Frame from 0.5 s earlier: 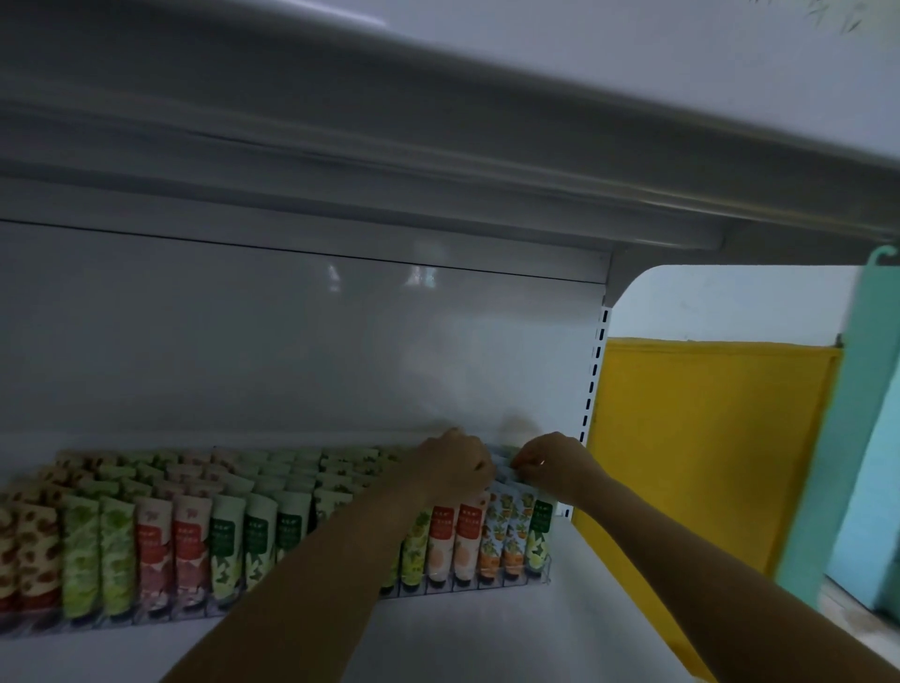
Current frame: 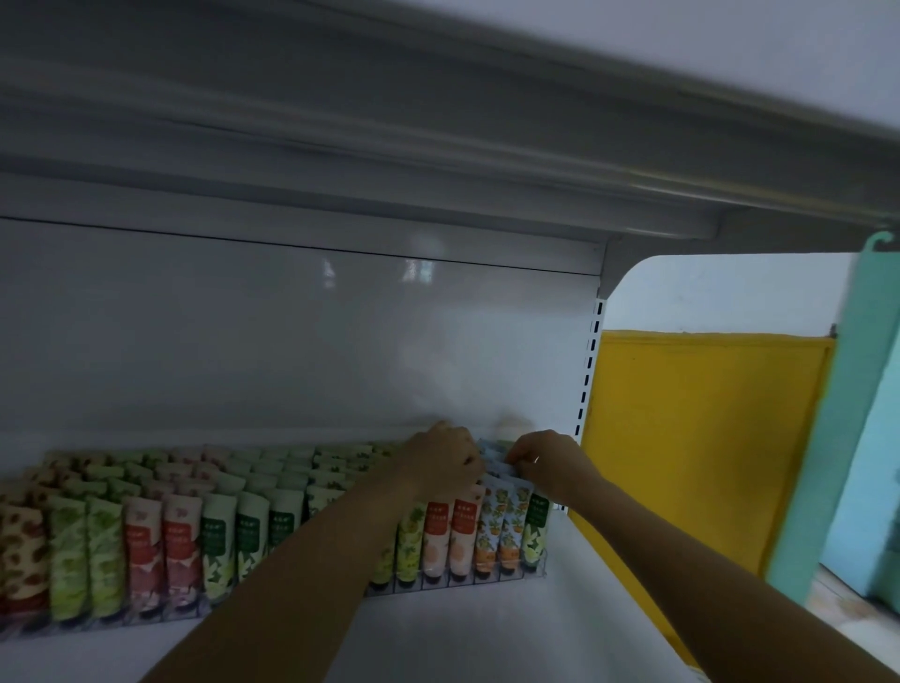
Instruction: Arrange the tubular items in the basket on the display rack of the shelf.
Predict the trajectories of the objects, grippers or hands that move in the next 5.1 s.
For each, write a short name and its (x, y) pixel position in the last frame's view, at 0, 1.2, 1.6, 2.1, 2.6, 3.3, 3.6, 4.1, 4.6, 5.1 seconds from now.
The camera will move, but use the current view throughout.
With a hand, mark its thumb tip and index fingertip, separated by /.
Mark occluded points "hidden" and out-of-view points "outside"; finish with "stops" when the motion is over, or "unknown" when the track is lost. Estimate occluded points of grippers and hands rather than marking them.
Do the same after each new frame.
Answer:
light blue hand cream tube: (499, 466) (509, 463) (509, 463) (509, 463) (509, 463) (509, 463) (509, 463) (465, 448) stops
left hand: (476, 453)/(465, 476) (488, 452)/(479, 467) (493, 458)/(490, 472) (483, 439)/(477, 455) (492, 443)/(489, 456) (443, 432)/(448, 428) (426, 433)/(433, 433) (425, 438)/(423, 453) stops
right hand: (519, 459)/(508, 459) (544, 448)/(532, 444) (547, 467)/(537, 468) (544, 455)/(536, 457) (536, 440)/(522, 439) (496, 436)/(486, 434) (491, 429)/(480, 430) (479, 435)/(463, 434) (466, 453)/(454, 459) (484, 429)/(468, 426)

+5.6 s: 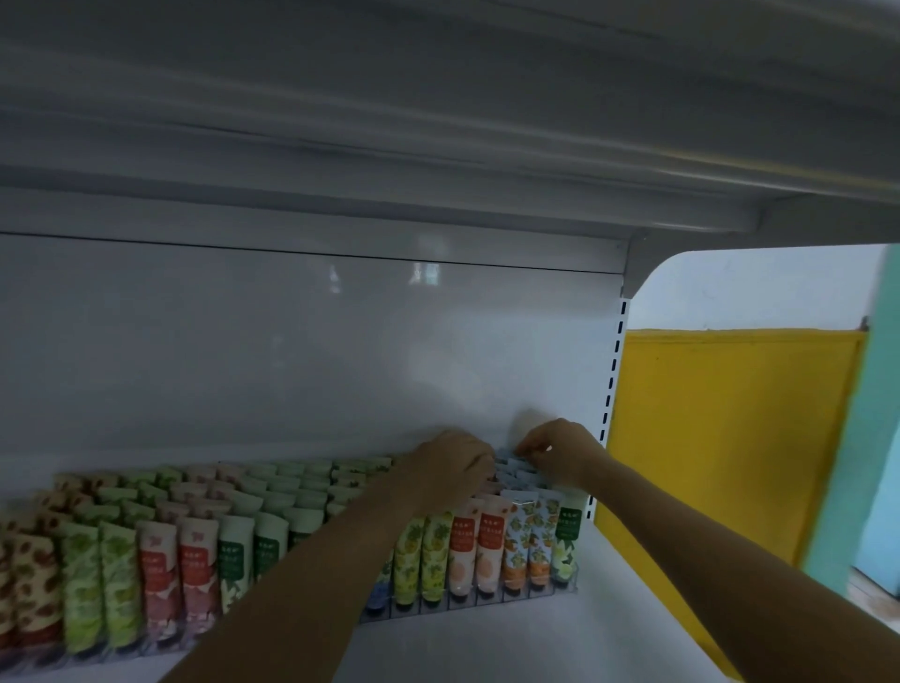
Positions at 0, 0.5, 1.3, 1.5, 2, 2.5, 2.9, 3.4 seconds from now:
light blue hand cream tube: (510, 460) (509, 479) (508, 480) (511, 478) (513, 475) (513, 475) hidden hidden
left hand: (486, 452)/(486, 466) (483, 445)/(474, 467) (480, 456)/(470, 474) (483, 462)/(472, 481) (480, 452)/(471, 477) (454, 451)/(451, 466) (392, 471)/(401, 449) (311, 542)/(327, 485)
right hand: (532, 449)/(516, 453) (506, 464)/(497, 463) (515, 471)/(501, 468) (521, 462)/(509, 462) (558, 443)/(537, 446) (572, 450)/(550, 443) (513, 475)/(504, 454) (465, 542)/(456, 509)

